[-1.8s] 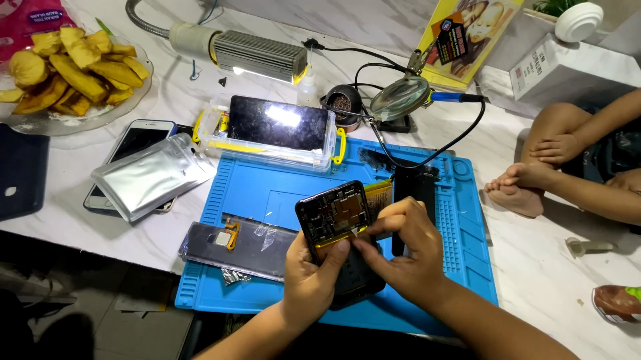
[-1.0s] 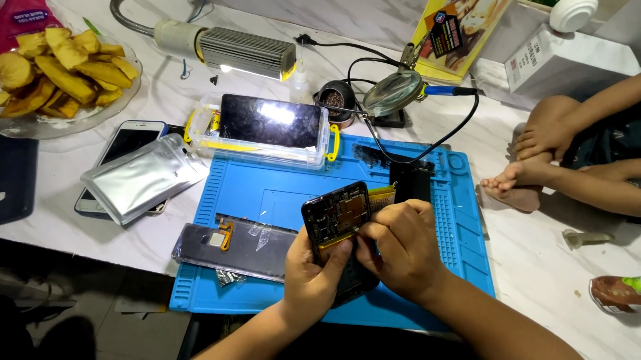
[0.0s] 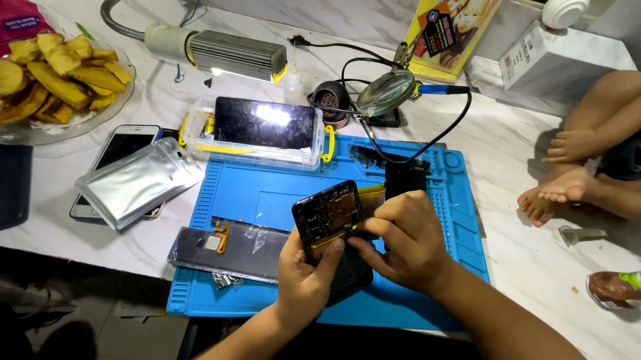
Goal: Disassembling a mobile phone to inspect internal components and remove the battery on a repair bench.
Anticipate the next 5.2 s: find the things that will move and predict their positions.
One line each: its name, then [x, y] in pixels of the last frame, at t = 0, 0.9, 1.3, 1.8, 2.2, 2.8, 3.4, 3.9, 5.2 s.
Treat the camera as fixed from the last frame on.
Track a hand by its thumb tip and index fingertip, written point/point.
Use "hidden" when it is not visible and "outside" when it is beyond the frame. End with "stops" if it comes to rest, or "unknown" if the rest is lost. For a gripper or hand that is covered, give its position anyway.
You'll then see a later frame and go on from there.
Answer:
right hand: [351, 238]/[366, 229] [357, 228]/[365, 239] [358, 229]/[364, 236] [358, 232]/[355, 230] [360, 228]/[350, 225] [361, 231]/[348, 231] [356, 236]/[355, 233] [357, 236]/[359, 234] [349, 230]/[356, 238]

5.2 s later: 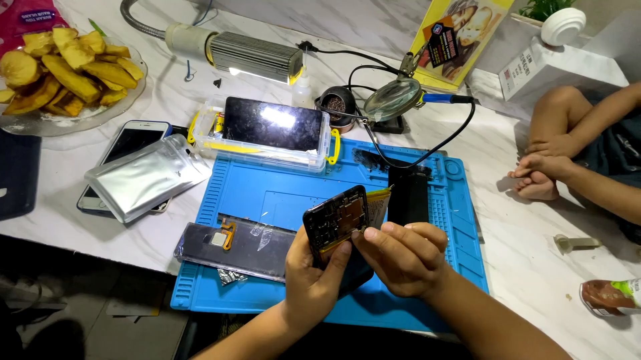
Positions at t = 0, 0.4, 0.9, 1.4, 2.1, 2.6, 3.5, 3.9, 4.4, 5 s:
right hand: [356, 230]/[364, 238] [363, 248]/[356, 237] [362, 230]/[358, 231] [365, 228]/[357, 224] [370, 227]/[370, 220] [364, 234]/[369, 229] [369, 238]/[373, 201] [363, 233]/[365, 203] [364, 233]/[362, 207] [363, 236]/[360, 207]

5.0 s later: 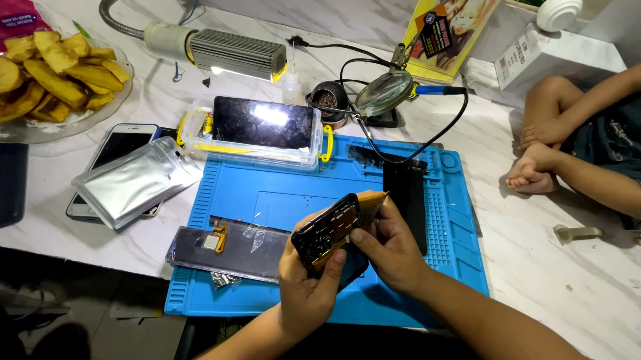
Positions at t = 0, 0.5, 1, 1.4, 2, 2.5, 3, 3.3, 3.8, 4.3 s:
left hand: [341, 251]/[335, 221] [343, 253]/[337, 223] [338, 250]/[335, 231] [342, 252]/[338, 227] [343, 254]/[335, 224] [342, 256]/[334, 227] [343, 259]/[335, 227] [342, 258]/[336, 227] [344, 256]/[340, 227] [323, 242]/[319, 219]
right hand: [353, 234]/[350, 205] [354, 235]/[353, 208] [357, 233]/[351, 202] [355, 235]/[353, 208] [358, 235]/[357, 212] [359, 240]/[355, 211] [360, 239]/[358, 216] [357, 237]/[359, 219] [356, 238]/[357, 218] [370, 227]/[351, 210]

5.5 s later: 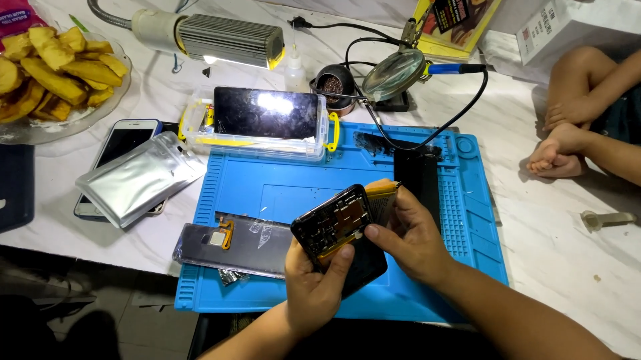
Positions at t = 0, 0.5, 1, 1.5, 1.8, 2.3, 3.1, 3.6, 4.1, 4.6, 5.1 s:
opened black phone with exposed circuit board: [340, 240] [341, 239] [338, 241] [337, 247] [333, 237] [351, 243] [364, 255] [373, 239] [378, 237] [386, 229] [461, 184]
loose phone battery with yellow edge: [382, 204] [385, 205] [382, 206] [380, 208] [374, 200] hidden hidden hidden [354, 217] stops
silver foil pouch: [139, 179] [139, 179] [139, 179] [139, 179] [139, 179] [139, 179] [139, 179] [68, 144] [169, 188] [179, 192] [269, 221]
left hand: [346, 247]/[342, 225] [352, 248]/[343, 218] [351, 253]/[338, 216] [353, 257]/[334, 219] [345, 247]/[331, 209] [347, 242]/[350, 222] [258, 234]/[235, 178] [69, 183]/[71, 142] [96, 225]/[197, 173] [107, 228]/[211, 182] [201, 209]/[163, 148]
right hand: [366, 229]/[362, 195] [366, 229]/[363, 197] [366, 230]/[359, 198] [366, 232]/[352, 210] [364, 227]/[354, 197] [372, 199]/[375, 212] [383, 269]/[382, 254] [392, 254]/[389, 232] [399, 255]/[396, 233] [407, 245]/[406, 226] [492, 203]/[486, 190]

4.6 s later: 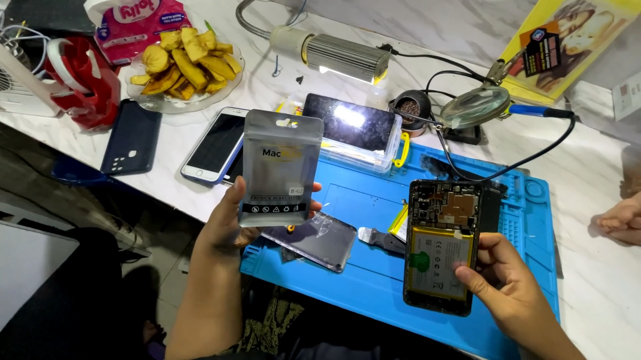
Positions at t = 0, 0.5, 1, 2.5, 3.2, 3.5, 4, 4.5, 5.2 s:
opened black phone with exposed circuit board: [442, 247] [531, 219] [534, 226] [500, 232] [499, 234] [499, 234] [504, 233] [416, 255] [428, 261]
silver foil pouch: [279, 169] [337, 215] stops
left hand: [238, 181]/[305, 167] [286, 189]/[269, 133] [402, 269]/[408, 231] [405, 260]/[413, 242] [399, 254]/[411, 239] [399, 257]/[411, 238] [399, 253]/[413, 237] [421, 251]/[396, 192] [438, 268]/[409, 221]
right hand: [461, 267]/[463, 249] [562, 243]/[558, 230] [569, 252]/[562, 232] [531, 250]/[530, 233] [529, 248]/[529, 233] [527, 246]/[527, 233] [538, 251]/[535, 234] [444, 277]/[432, 261] [453, 270]/[446, 256]

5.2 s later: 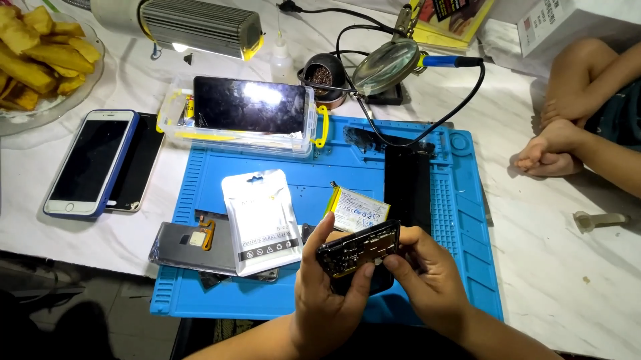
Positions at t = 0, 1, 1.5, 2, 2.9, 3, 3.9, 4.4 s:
opened black phone with exposed circuit board: [360, 256] [360, 249] [364, 250] [365, 249] [363, 243] [363, 244] [372, 245] [369, 243]
left hand: [369, 264]/[329, 220] [374, 253]/[341, 204] [379, 252]/[350, 206] [380, 251]/[353, 206] [377, 245]/[344, 191] [378, 246]/[344, 190] [383, 252]/[348, 218] [377, 248]/[353, 203]
right hand: [387, 258]/[379, 243] [386, 249]/[380, 243] [392, 244]/[390, 238] [392, 246]/[393, 241] [388, 239]/[389, 232] [389, 239]/[389, 232] [394, 246]/[390, 241] [392, 247]/[392, 237]

